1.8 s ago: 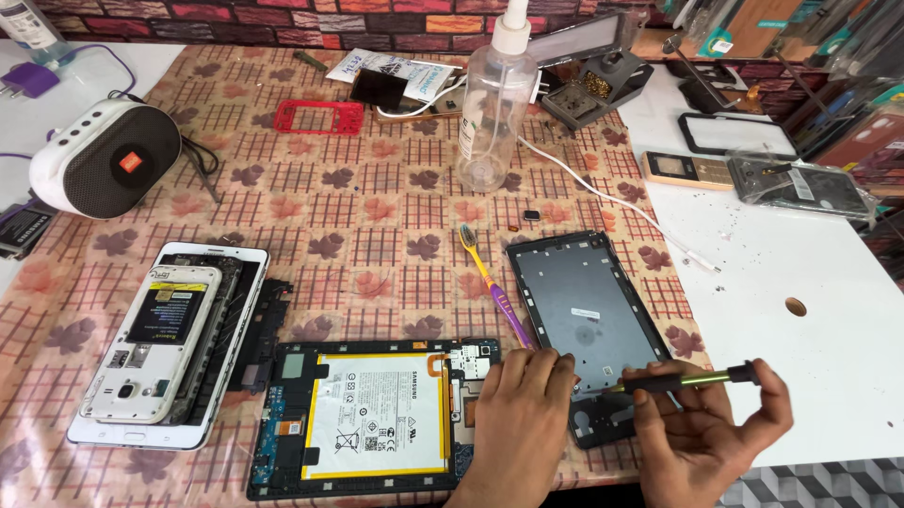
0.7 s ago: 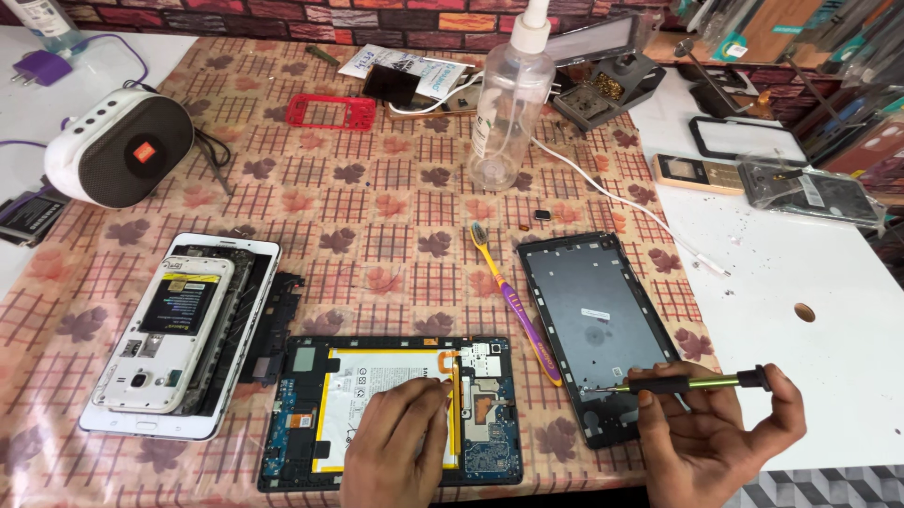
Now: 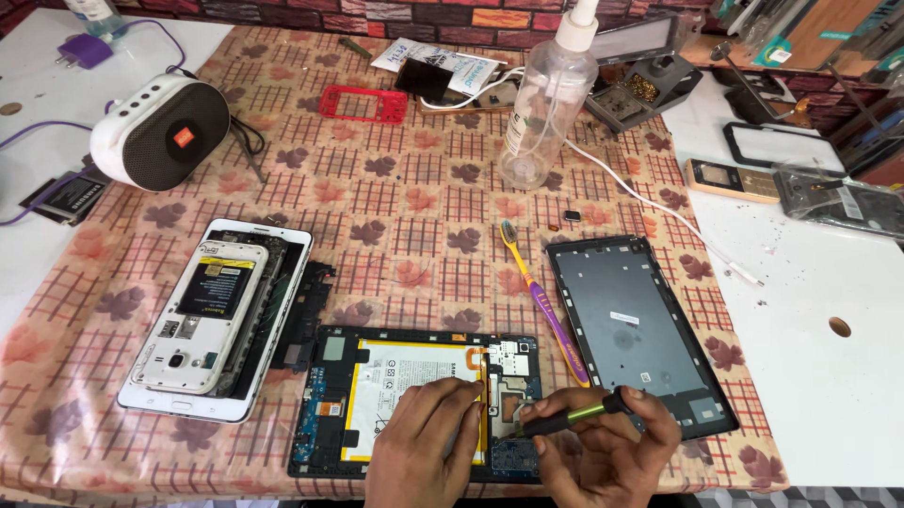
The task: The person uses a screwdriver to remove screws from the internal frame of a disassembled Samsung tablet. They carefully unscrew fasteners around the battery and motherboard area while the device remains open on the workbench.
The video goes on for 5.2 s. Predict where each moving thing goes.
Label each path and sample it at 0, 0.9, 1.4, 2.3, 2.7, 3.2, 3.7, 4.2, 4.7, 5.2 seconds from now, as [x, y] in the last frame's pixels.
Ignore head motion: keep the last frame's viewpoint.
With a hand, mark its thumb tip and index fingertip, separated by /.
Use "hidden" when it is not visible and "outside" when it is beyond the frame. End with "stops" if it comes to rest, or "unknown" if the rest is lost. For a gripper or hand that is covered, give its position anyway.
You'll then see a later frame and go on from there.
black and green precision screwdriver: [568, 418] [567, 423] [561, 431] [519, 441] [518, 425] [519, 440] [543, 405] [517, 453] [530, 419] [522, 424]
right hand: [536, 434]/[623, 383] [537, 437]/[623, 392] [532, 444]/[612, 408] [505, 449]/[556, 430] [524, 454]/[553, 432] [504, 457]/[536, 439] [540, 427]/[585, 382] [525, 471]/[539, 449] [521, 442]/[564, 411] [513, 450]/[544, 414]

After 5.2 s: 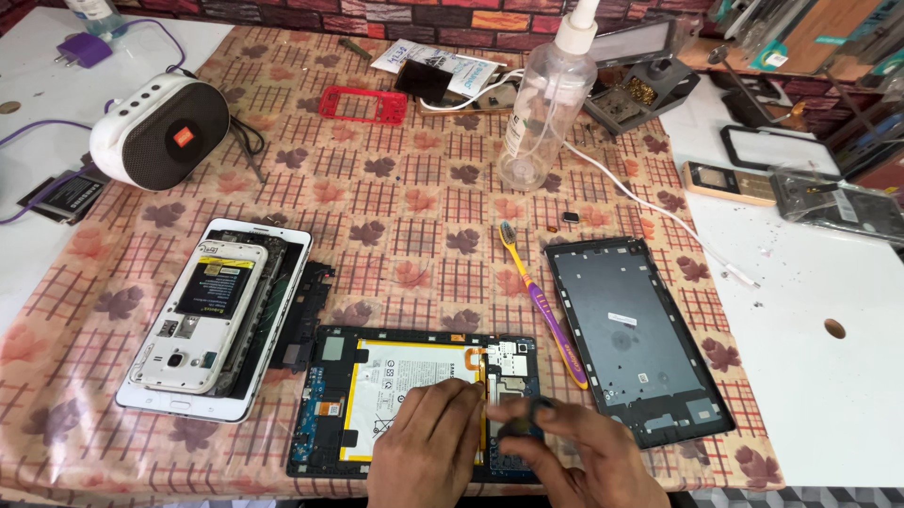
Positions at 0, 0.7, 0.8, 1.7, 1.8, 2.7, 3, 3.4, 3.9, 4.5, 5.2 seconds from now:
black and green precision screwdriver: [520, 425] [542, 425] [555, 417] [692, 378] [691, 378] [662, 400] [569, 427] [599, 426] [594, 431] [574, 471] [588, 465]
left hand: [475, 414]/[475, 391] [475, 412]/[475, 390] [474, 413]/[474, 390] [473, 409]/[474, 389] [473, 409]/[474, 389] [483, 395]/[484, 380] stops
right hand: [511, 451]/[542, 414] [530, 453]/[581, 415] [550, 438]/[615, 400] [665, 389]/[756, 365] [666, 389]/[757, 367] [633, 409]/[727, 382] [553, 446]/[621, 392] [582, 447]/[650, 385] [581, 447]/[647, 392] [558, 496]/[595, 460] [610, 453]/[583, 439]

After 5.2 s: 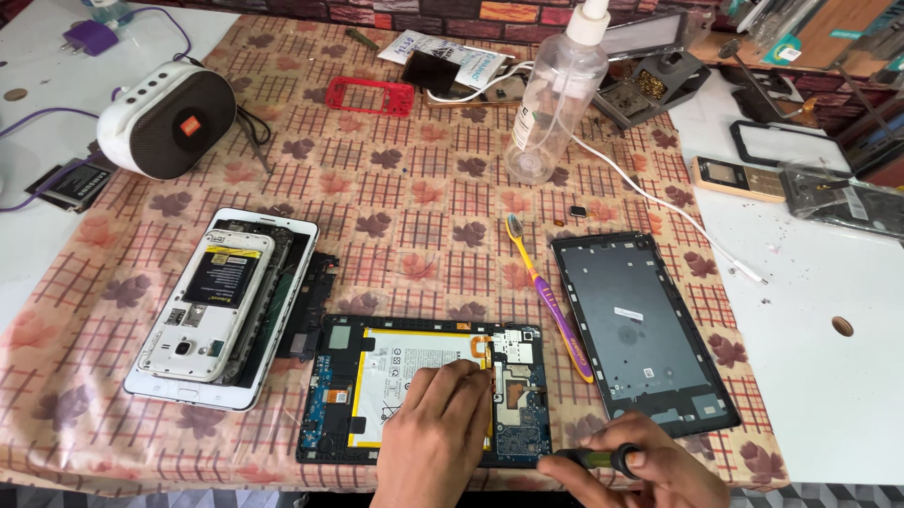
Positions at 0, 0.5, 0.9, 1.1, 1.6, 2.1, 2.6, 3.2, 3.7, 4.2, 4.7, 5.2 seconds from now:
black and green precision screwdriver: [590, 459] [584, 451] [576, 441] [582, 444] [602, 457] [750, 415] [698, 420] [711, 411] [609, 396] [604, 399] [598, 402] [595, 402]
left hand: [486, 394]/[486, 375] [487, 392]/[487, 373] [487, 394]/[488, 374] [486, 393]/[487, 375] [485, 401]/[486, 382] [468, 431]/[474, 416] [464, 436]/[472, 423] [480, 412]/[480, 395] stops
right hand: [613, 447]/[585, 433] [577, 471]/[606, 446] [575, 468]/[600, 441] [557, 455]/[624, 406] [594, 488]/[634, 453] [697, 420]/[743, 410] [663, 424]/[763, 401] [670, 413]/[773, 397] [581, 410]/[677, 373] [577, 412]/[667, 375] [571, 415]/[652, 380] [568, 414]/[649, 381]

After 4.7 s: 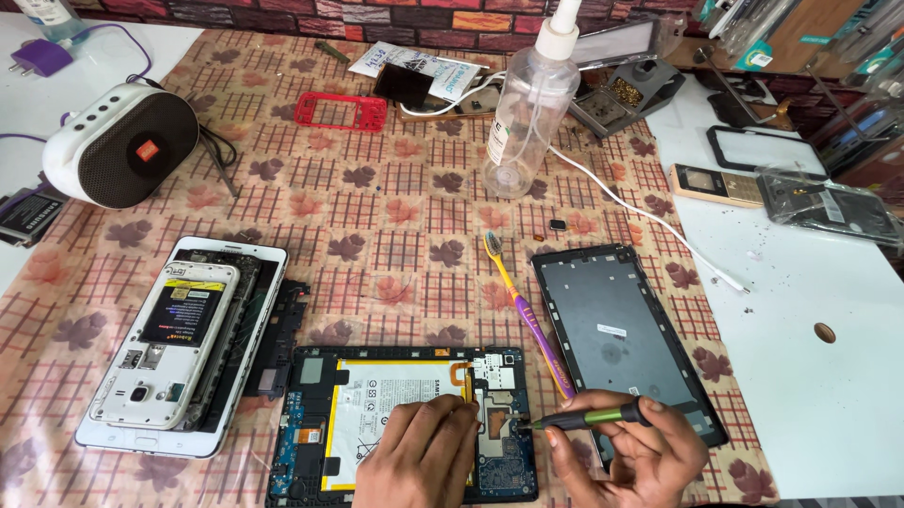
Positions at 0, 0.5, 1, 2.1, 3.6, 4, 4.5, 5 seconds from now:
black and green precision screwdriver: [586, 418] [583, 418] [541, 417] [554, 414] [540, 427] [562, 420] [565, 413] [717, 370]
left hand: [471, 434]/[469, 412] [471, 430]/[469, 410] [473, 430]/[471, 410] [481, 435]/[480, 414] [481, 437]/[485, 412] [508, 458]/[498, 429] [522, 487]/[505, 431] [528, 499]/[514, 435]
right hand: [560, 431]/[640, 394] [557, 430]/[637, 395] [521, 436]/[570, 394] [564, 444]/[586, 407] [540, 440]/[564, 414] [558, 434]/[597, 403] [555, 433]/[604, 399] [681, 373]/[787, 360]

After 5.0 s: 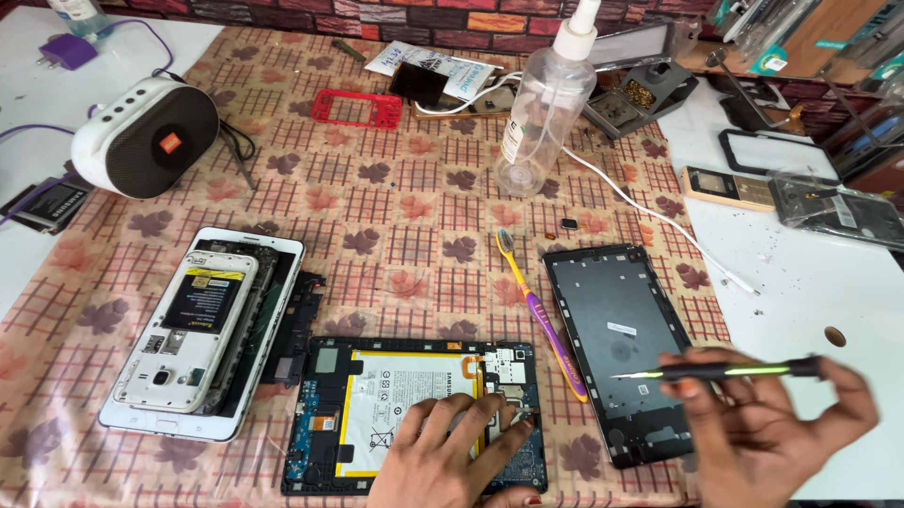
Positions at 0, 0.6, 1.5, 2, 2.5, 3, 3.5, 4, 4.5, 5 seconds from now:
black and green precision screwdriver: [726, 371] [689, 401] [605, 360] [593, 368] [596, 371] [593, 377] [595, 381] [593, 382] [584, 394] [587, 411]
left hand: [533, 495]/[520, 432] [523, 488]/[510, 433] [529, 483]/[500, 401] [530, 480]/[503, 399] [530, 482]/[502, 401] [530, 483]/[502, 403] [530, 481]/[504, 400] [530, 472]/[512, 396] [511, 450]/[506, 435] [513, 451]/[504, 432]
right hand: [689, 374]/[797, 363] [658, 416]/[748, 380] [582, 388]/[662, 332] [573, 393]/[646, 339] [574, 397]/[646, 344] [575, 402]/[643, 351] [575, 403]/[648, 357] [577, 406]/[647, 348] [567, 420]/[636, 353] [568, 437]/[647, 377]

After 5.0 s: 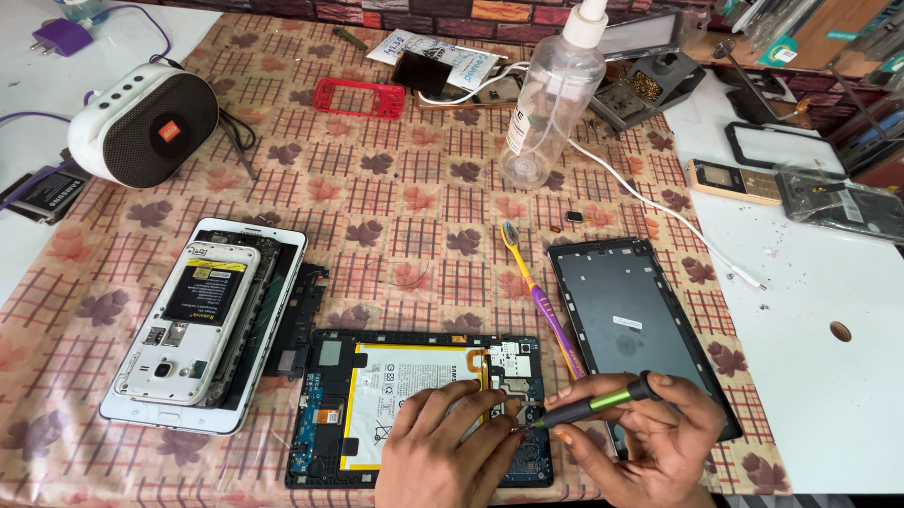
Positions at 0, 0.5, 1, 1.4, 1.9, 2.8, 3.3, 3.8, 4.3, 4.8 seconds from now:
black and green precision screwdriver: [590, 405] [591, 407] [599, 382] [590, 381] [587, 380] [578, 370] [562, 369] [575, 365] [558, 379] [594, 351]
left hand: [515, 444]/[506, 426] [521, 445]/[506, 427] [523, 446]/[510, 415] [521, 445]/[510, 415] [518, 443]/[510, 414] [512, 440]/[505, 417] [512, 441]/[502, 419] [508, 438]/[503, 417] [506, 438]/[499, 415] [480, 442]/[486, 372]
right hand: [571, 430]/[651, 372] [571, 432]/[650, 374] [581, 402]/[655, 360] [574, 402]/[639, 360] [578, 396]/[637, 356] [554, 385]/[612, 347] [551, 384]/[588, 339] [557, 384]/[617, 343] [539, 401]/[592, 367] [582, 373]/[644, 312]

